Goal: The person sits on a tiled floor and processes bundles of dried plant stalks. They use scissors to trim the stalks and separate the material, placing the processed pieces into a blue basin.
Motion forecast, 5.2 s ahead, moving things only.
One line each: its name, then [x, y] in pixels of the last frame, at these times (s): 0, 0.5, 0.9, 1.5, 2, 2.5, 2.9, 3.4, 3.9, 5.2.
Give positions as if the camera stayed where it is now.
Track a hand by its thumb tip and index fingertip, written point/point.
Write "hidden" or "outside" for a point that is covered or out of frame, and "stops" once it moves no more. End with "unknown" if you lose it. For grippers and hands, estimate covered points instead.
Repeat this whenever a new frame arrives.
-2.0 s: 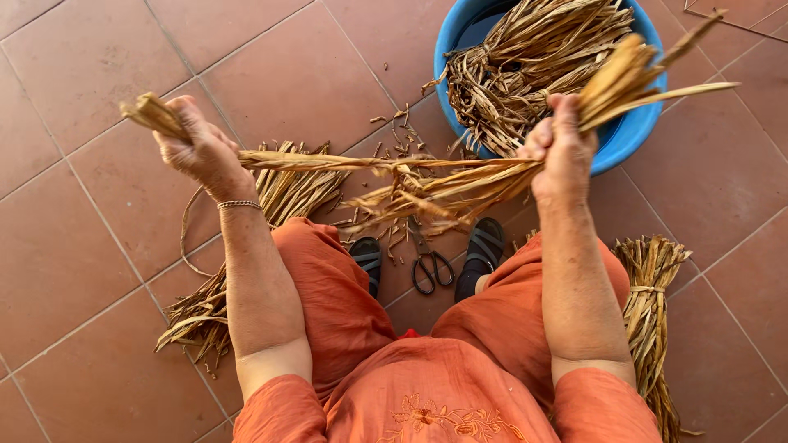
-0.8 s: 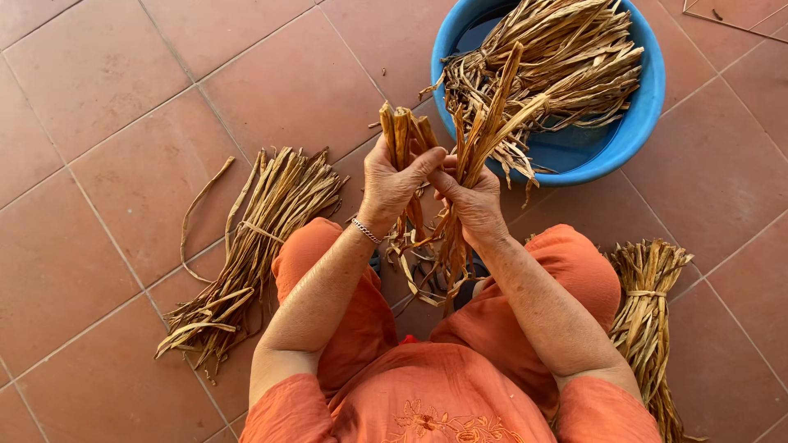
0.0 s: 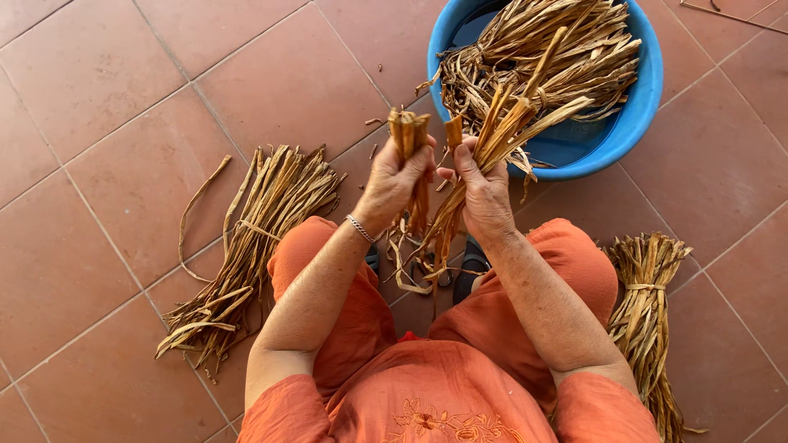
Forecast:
loose bunch of dried stalks: [433, 182] [417, 182] [415, 187] [405, 177] [401, 191] [397, 174] [416, 182] [403, 171] [407, 185] [291, 238]
left hand: [425, 148]/[432, 138] [398, 131]/[405, 128] [427, 152]/[429, 141] [368, 126]/[381, 126] [403, 145]/[407, 134] [393, 132]/[404, 129] [426, 154]/[428, 143] [396, 132]/[404, 124] [427, 160]/[428, 143] [131, 246]/[148, 246]
right hand: [463, 151]/[457, 149] [454, 157]/[438, 158] [434, 178]/[418, 185] [478, 147]/[459, 143] [460, 161]/[454, 153] [470, 153]/[437, 168] [453, 161]/[429, 180] [428, 178]/[421, 178] [420, 193]/[424, 189] [416, 209]/[417, 203]

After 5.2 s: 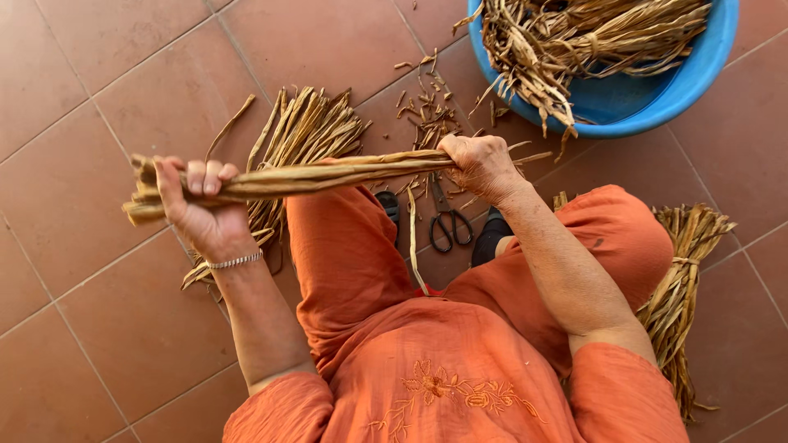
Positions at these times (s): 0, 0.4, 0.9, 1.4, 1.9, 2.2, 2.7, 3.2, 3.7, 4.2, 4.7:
loose bunch of dried stalks: [314, 176] [358, 203] [358, 196] [335, 163] [320, 162] [317, 170] [308, 165] [314, 165] [324, 168] [318, 169] [317, 174]
black metal scissors: [446, 218] [446, 218] [446, 218] [446, 218] [441, 203] [439, 204] [436, 185] [423, 198] [444, 165] [456, 168] [451, 170]
left hand: [157, 170]/[173, 172] [121, 254]/[69, 257] [402, 181]/[403, 125] [365, 132]/[370, 152] [338, 130]/[347, 153] [348, 140]/[349, 142] [339, 128]/[343, 139] [346, 124]/[350, 134] [364, 136]/[366, 141] [361, 141]/[360, 143] [362, 144]/[367, 155]
right hand: [443, 157]/[445, 151] [426, 167]/[430, 172] [427, 140]/[435, 151] [454, 160]/[462, 150] [437, 230]/[437, 219] [444, 234]/[452, 215] [420, 187]/[442, 177] [440, 203]/[410, 193] [461, 173]/[426, 159] [447, 177]/[455, 146] [440, 186]/[449, 155]

